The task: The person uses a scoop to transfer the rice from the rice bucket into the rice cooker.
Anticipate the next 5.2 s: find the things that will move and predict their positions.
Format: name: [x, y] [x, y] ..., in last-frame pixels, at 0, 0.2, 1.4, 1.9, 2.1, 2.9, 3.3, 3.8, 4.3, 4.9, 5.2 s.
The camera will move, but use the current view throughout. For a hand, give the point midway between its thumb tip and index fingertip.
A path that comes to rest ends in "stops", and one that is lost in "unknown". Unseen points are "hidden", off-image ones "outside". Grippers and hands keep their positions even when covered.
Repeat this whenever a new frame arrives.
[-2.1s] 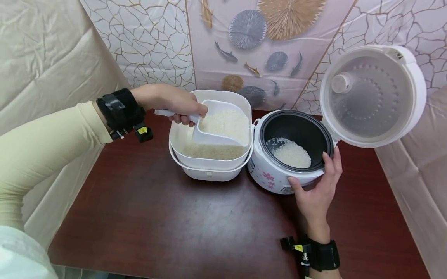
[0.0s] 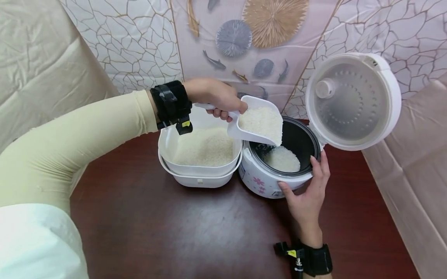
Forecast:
left hand: [240, 116] [240, 117] [243, 118] [244, 118] [245, 118] [246, 118] [247, 118] [247, 118] [249, 118] stops

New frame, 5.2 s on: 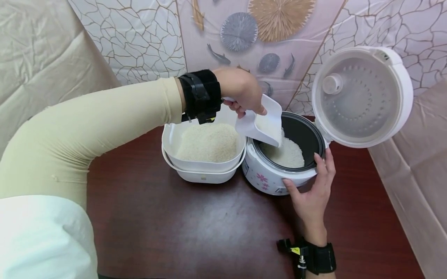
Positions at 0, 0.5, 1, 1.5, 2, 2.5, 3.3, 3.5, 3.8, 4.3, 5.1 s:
white plastic rice scoop: [261, 122] [263, 123] [264, 123] [263, 123] [264, 124] [264, 123] [264, 124] [266, 124] [269, 122] [270, 117] [244, 109]
left hand: [256, 116] [259, 117] [259, 118] [259, 118] [259, 118] [258, 117] [258, 117] [258, 118] [259, 114] [252, 111] [223, 105]

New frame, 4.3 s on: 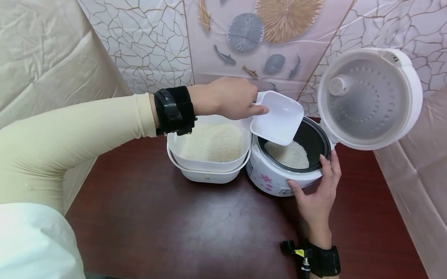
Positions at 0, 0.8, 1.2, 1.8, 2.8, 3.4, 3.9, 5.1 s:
white plastic rice scoop: [276, 118] [250, 109] [231, 103] [202, 107] [201, 119] [201, 127] [200, 134] [209, 139]
left hand: [258, 111] [229, 105] [208, 98] [184, 103] [195, 114] [204, 118] [207, 124] [209, 131]

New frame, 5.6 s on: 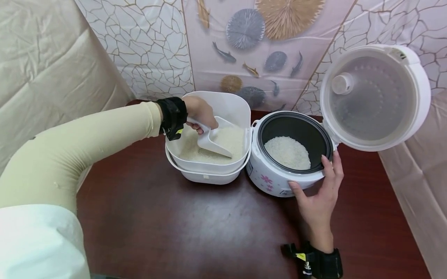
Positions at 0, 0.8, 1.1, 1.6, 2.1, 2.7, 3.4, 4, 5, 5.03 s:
white plastic rice scoop: [217, 138] [219, 131] [217, 130] [215, 124] [211, 122] [212, 122] [219, 109] [244, 103] [267, 111] [267, 111]
left hand: [212, 131] [207, 124] [204, 124] [200, 119] [196, 118] [196, 118] [201, 107] [225, 99] [249, 105] [249, 105]

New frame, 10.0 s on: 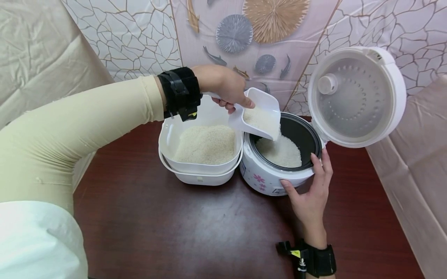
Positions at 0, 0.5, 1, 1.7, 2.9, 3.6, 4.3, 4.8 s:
white plastic rice scoop: [257, 115] [257, 115] [257, 116] [257, 116] [259, 118] [262, 118] [262, 119] [264, 122]
left hand: [246, 110] [246, 109] [247, 110] [247, 110] [248, 109] [249, 106] [254, 104] [257, 106]

